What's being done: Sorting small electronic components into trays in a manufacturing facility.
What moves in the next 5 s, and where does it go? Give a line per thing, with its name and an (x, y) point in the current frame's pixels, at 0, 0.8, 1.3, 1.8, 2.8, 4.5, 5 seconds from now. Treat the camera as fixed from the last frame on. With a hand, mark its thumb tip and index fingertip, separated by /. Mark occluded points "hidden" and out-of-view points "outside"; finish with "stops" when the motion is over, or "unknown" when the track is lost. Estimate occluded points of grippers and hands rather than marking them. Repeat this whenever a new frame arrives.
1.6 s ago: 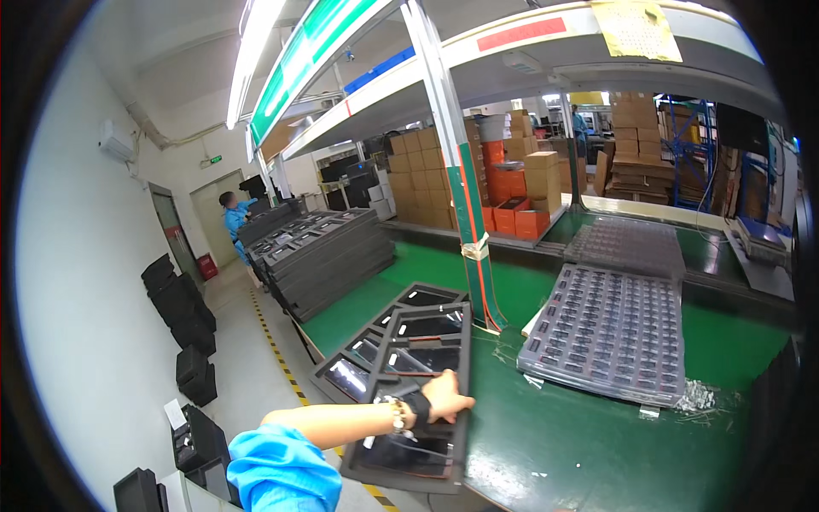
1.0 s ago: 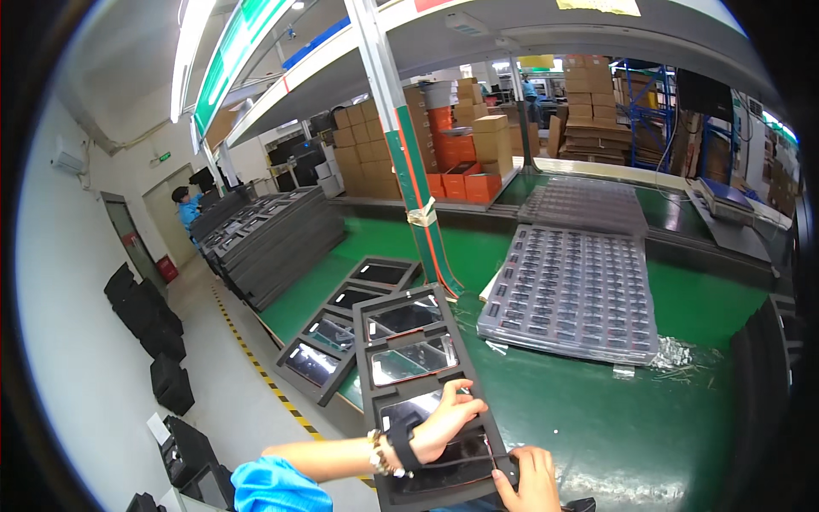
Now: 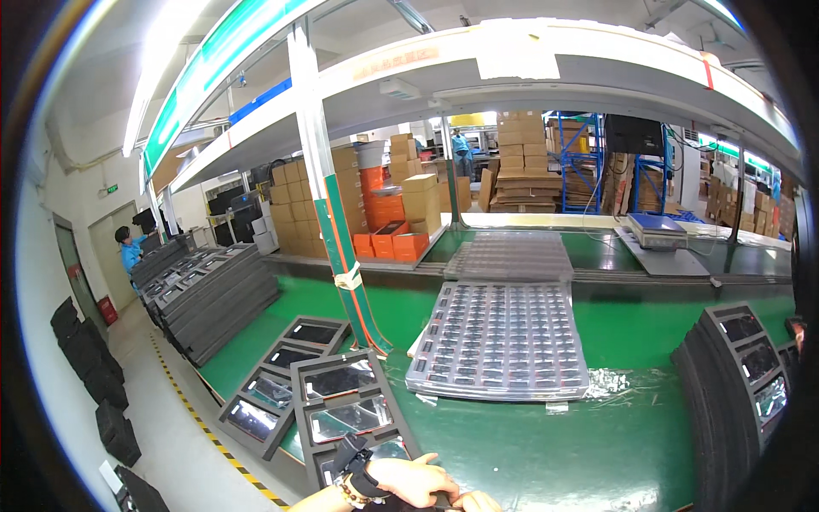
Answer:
dark grey four-slot foam tray: (361, 438) (381, 444) (398, 444) (476, 457) stops
stack of orange-edged phones: hidden hidden hidden hidden (475, 430) (456, 427) (485, 439)
left hand: (441, 507)/(453, 503) (464, 486)/(471, 473) (413, 510)/(426, 481) (324, 462)/(310, 435) (380, 428)/(379, 411) (443, 445)/(441, 428) (486, 454)/(479, 434)
right hand: (454, 511)/(459, 508) outside outside outside (571, 492)/(588, 471) (577, 488)/(582, 481) (578, 490)/(583, 483)

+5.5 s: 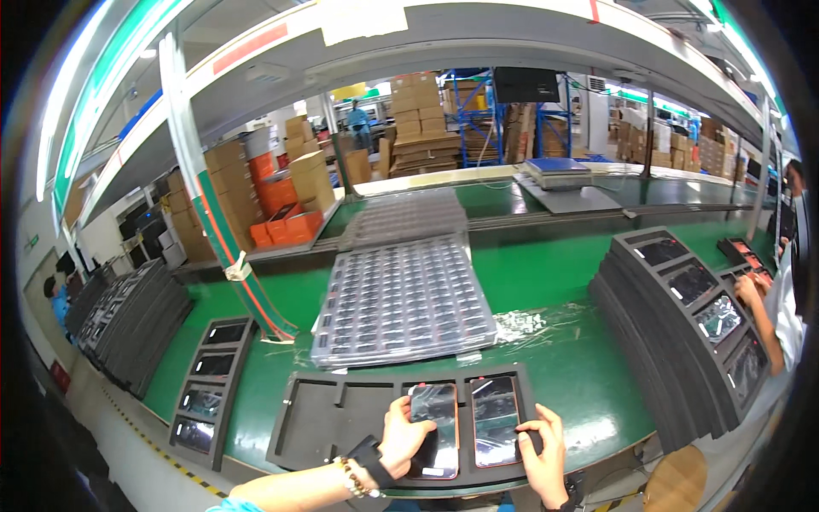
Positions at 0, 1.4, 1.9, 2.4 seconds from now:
stack of orange-edged phones: (434, 429) (493, 406) (463, 405) (424, 412)
left hand: (432, 425)/(409, 400) (490, 402)/(498, 406) (461, 418)/(456, 411) (411, 431)/(415, 410)
right hand: (521, 437)/(521, 432) (545, 425)/(554, 403) (528, 436)/(541, 409) (529, 438)/(538, 409)

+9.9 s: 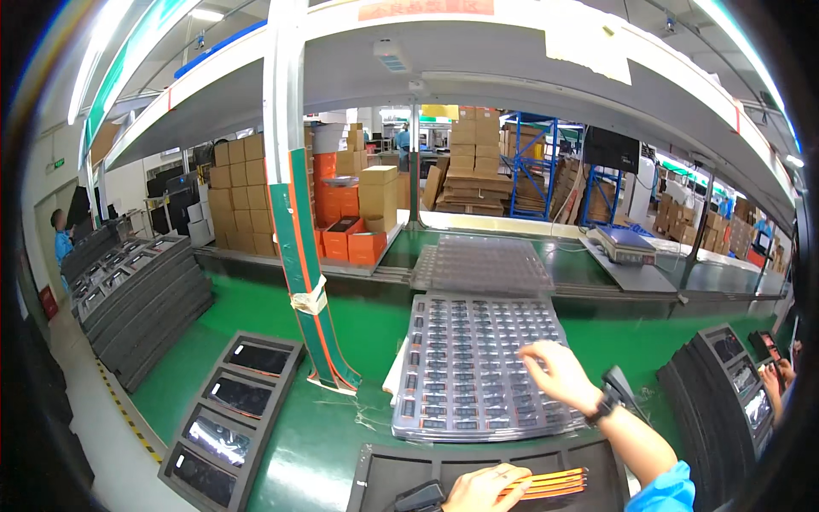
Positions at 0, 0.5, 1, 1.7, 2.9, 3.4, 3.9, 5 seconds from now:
stack of orange-edged phones: (535, 486) (538, 479) hidden hidden (523, 474) (522, 491) (526, 494) (529, 494)
left hand: (525, 486)/(526, 478) (533, 487)/(534, 481) (534, 484)/(533, 480) (534, 483)/(534, 477) (514, 473)/(509, 448) (519, 483)/(528, 465) (517, 490)/(528, 479) (522, 484)/(523, 479)
right hand: (528, 363)/(525, 359) (487, 336)/(487, 331) (489, 326)/(490, 324) (489, 319)/(487, 315) (538, 453)/(533, 448) (530, 484)/(531, 479) (532, 489)/(535, 482) (538, 488)/(537, 476)

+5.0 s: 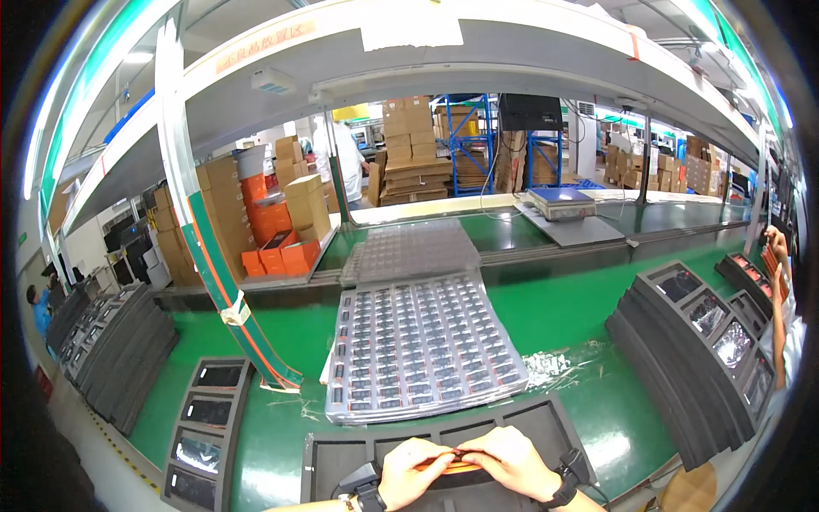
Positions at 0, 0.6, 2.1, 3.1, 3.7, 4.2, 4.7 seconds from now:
right hand: (466, 460)/(461, 449) (513, 420)/(512, 409) (508, 433)/(515, 424) (503, 439)/(510, 430) (502, 440)/(504, 433) (503, 451)/(506, 440) (494, 463)/(497, 450)

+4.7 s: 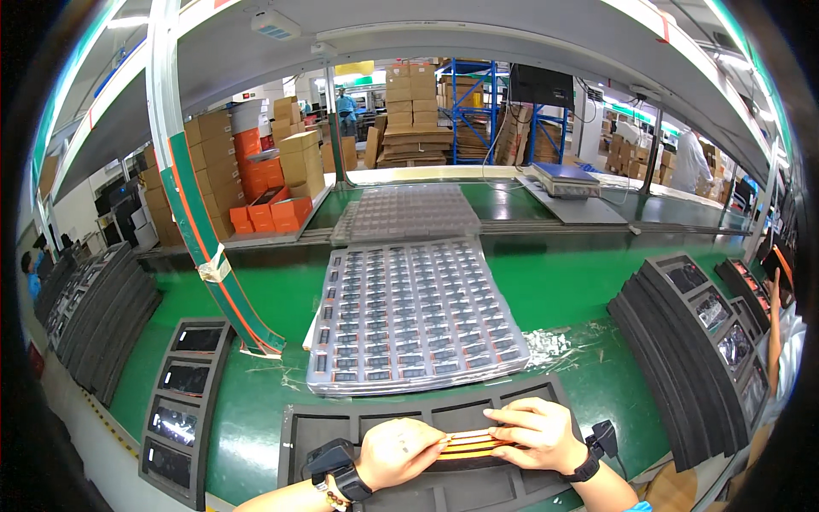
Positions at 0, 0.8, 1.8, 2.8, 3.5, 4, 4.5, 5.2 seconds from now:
left hand: (443, 445)/(442, 437) (444, 443)/(446, 442) (441, 445)/(441, 442) (448, 446)/(448, 437) (453, 453)/(463, 441) (449, 452)/(459, 441) (452, 453)/(461, 441) (451, 454)/(455, 452)
right hand: (492, 447)/(496, 433) (483, 445)/(484, 434) (495, 431)/(497, 418) (498, 444)/(504, 441) (478, 450)/(481, 437) (518, 425)/(517, 416) (503, 445)/(505, 440) (471, 467)/(476, 452)

